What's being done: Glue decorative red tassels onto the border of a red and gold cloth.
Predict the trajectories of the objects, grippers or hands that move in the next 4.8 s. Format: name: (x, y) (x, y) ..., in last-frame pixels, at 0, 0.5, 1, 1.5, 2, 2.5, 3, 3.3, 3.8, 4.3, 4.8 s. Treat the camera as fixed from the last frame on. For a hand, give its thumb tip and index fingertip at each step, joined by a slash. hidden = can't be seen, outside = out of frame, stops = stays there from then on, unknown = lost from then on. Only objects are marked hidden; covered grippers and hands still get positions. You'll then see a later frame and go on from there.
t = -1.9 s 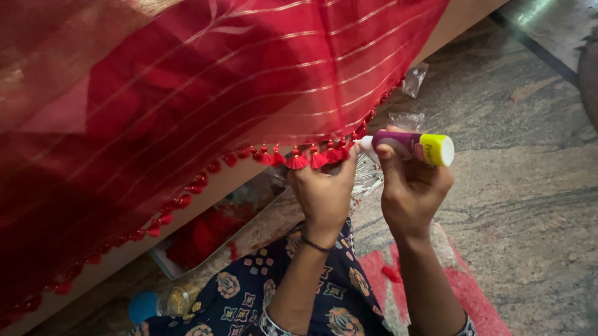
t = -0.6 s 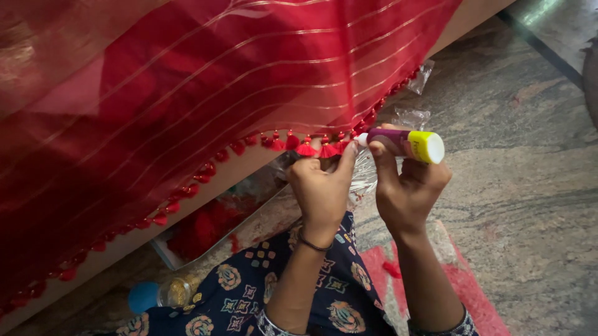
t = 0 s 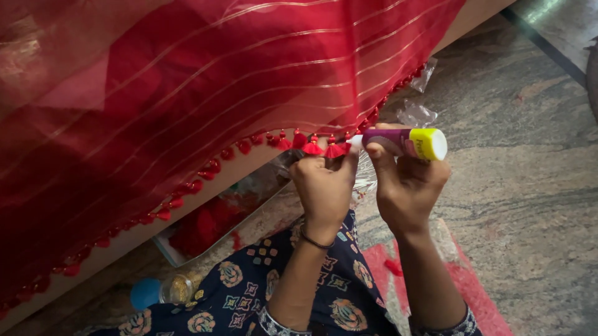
purple and white glue bottle with yellow base: (400, 143) (401, 143) (412, 143) (397, 139) (400, 138) (398, 137) (399, 138) (402, 139) (390, 136) stops
left hand: (358, 143)/(348, 145) (359, 145)/(349, 152) (341, 147)/(341, 139) (342, 150)/(338, 141) (341, 148)/(335, 140) (345, 146)/(340, 140) (343, 147)/(338, 140) (333, 141)/(325, 125) (325, 149)/(326, 144) stops
right hand: (372, 146)/(385, 127) (375, 145)/(387, 128) (388, 143)/(403, 132) (373, 142)/(382, 131) (376, 140)/(387, 132) (376, 139)/(385, 127) (374, 138)/(386, 127) (379, 138)/(391, 131) (366, 139)/(375, 129) (360, 139)/(370, 127) (365, 139)/(376, 130)

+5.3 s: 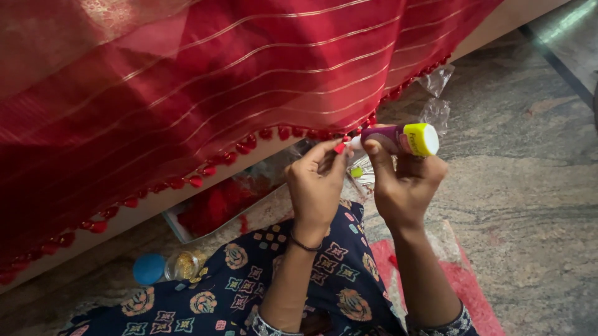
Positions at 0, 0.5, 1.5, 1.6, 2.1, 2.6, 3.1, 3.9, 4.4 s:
purple and white glue bottle with yellow base: (397, 140) (411, 137) (425, 148) (423, 146) (398, 146) (387, 146) (383, 148) (395, 144) (402, 143)
red and gold striped cloth with tassel border: (233, 87) (233, 92) (230, 96) (228, 95) (219, 99) (222, 100) (220, 100) stops
left hand: (347, 149)/(343, 139) (297, 139)/(284, 117) (288, 151)/(295, 140) (302, 154)/(305, 146) (312, 162)/(315, 149) (306, 162)/(316, 141) (301, 160)/(315, 139) (297, 159)/(311, 149) (292, 166)/(301, 159)
right hand: (371, 143)/(381, 130) (398, 141)/(398, 121) (426, 144)/(415, 124) (421, 144)/(411, 123) (384, 151)/(385, 133) (368, 149)/(377, 130) (363, 150)/(372, 131) (377, 142)/(384, 129) (385, 141)/(391, 129)

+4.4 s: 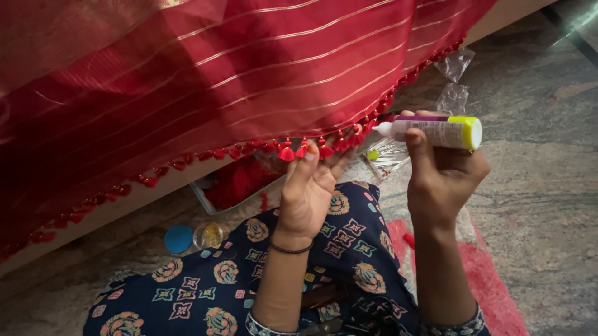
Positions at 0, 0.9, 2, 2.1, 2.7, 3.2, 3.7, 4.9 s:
purple and white glue bottle with yellow base: (431, 132) (425, 130) (435, 126) (443, 126) (434, 128) (425, 133) (419, 131) (406, 135)
red and gold striped cloth with tassel border: (238, 77) (241, 76) (232, 75) (228, 76) (232, 89) (242, 87) (247, 86) (248, 85)
left hand: (313, 150)/(322, 143) (316, 147)/(324, 137) (299, 158)/(305, 156) (261, 166)/(265, 156) (204, 185)/(239, 148) (311, 145)/(302, 128) (350, 141)/(341, 125) (350, 142)/(339, 133)
right hand: (412, 128)/(420, 116) (405, 127)/(415, 113) (422, 122)/(427, 111) (431, 121)/(435, 113) (431, 126)/(426, 117) (420, 132)/(416, 117) (406, 128)/(412, 115) (388, 133)/(398, 120)

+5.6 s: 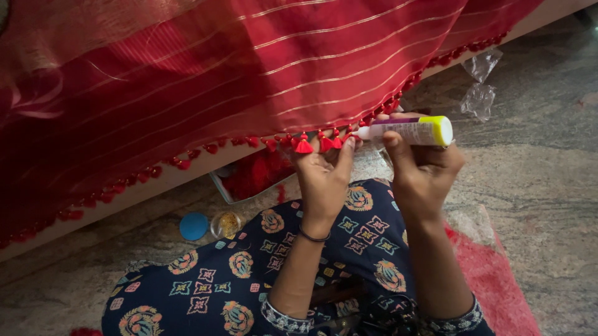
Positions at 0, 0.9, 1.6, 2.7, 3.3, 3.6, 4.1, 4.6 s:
purple and white glue bottle with yellow base: (407, 131) (411, 130) (398, 129) (401, 129) (384, 141) (372, 153) (418, 131) (391, 131)
red and gold striped cloth with tassel border: (256, 78) (252, 79) (250, 79) (250, 81) (254, 82) (252, 82) (250, 88) (251, 90)
left hand: (352, 142)/(351, 131) (318, 137)/(339, 127) (331, 138)/(344, 130) (335, 142)/(348, 137) (341, 147)/(345, 143) (334, 148)/(338, 154) (246, 158)/(261, 129) (312, 151)/(308, 135)
right hand: (388, 134)/(395, 118) (395, 130)/(400, 114) (383, 131)/(388, 115) (384, 131)/(391, 115) (363, 145)/(371, 128) (348, 152)/(353, 139) (413, 129)/(410, 115) (381, 132)/(383, 123)

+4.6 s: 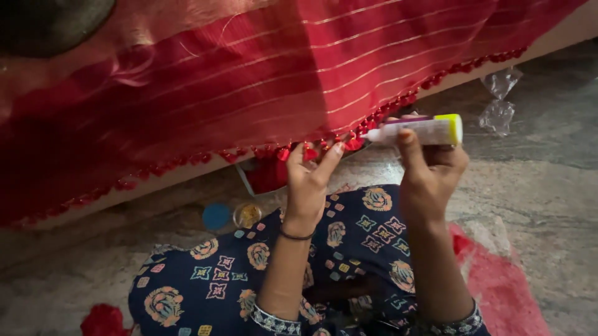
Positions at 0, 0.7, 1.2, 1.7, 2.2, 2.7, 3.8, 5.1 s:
purple and white glue bottle with yellow base: (417, 131) (400, 130) (406, 133) (393, 139) (389, 143) (397, 134) (373, 136) (366, 146)
red and gold striped cloth with tassel border: (283, 85) (272, 89) (275, 86) (283, 81) (278, 85) (282, 81) (277, 87) (284, 74)
left hand: (336, 147)/(333, 132) (332, 151)/(329, 139) (334, 148)/(332, 134) (346, 149)/(341, 145) (344, 148)/(338, 148) (314, 156)/(329, 159) (332, 144)/(332, 143) (322, 153)/(321, 135)
right hand: (407, 132)/(409, 124) (382, 130)/(384, 121) (388, 133)/(393, 122) (374, 141)/(381, 126) (367, 146)/(375, 130) (381, 135)/(385, 122) (352, 139)/(358, 128) (333, 150)/(344, 147)

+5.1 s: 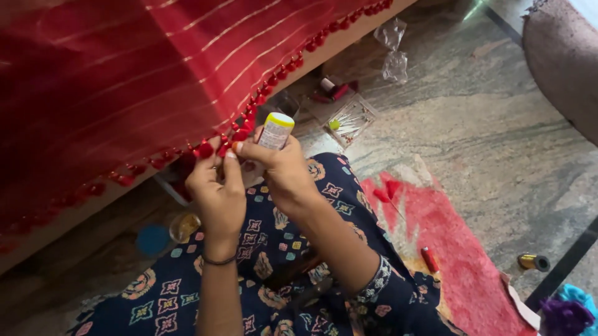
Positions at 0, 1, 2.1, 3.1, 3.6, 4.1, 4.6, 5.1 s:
purple and white glue bottle with yellow base: (274, 134) (305, 120) (317, 124) (293, 120) (292, 122) (281, 119) stops
red and gold striped cloth with tassel border: (159, 79) (151, 91) (142, 113) (140, 114) (138, 116) (141, 114) (149, 111) (150, 110)
left hand: (233, 153)/(227, 135) (132, 141)/(183, 109) (135, 192)/(176, 166) (134, 178)/(199, 125) (138, 177)/(207, 118) (144, 172)/(210, 126) (167, 153)/(218, 127) (159, 162)/(209, 139)
right hand: (241, 148)/(253, 141) (279, 127)/(289, 123) (302, 130)/(312, 113) (277, 125)/(287, 108) (276, 124)/(285, 107) (265, 125)/(274, 112) (268, 128)/(277, 114) (263, 129)/(271, 117)

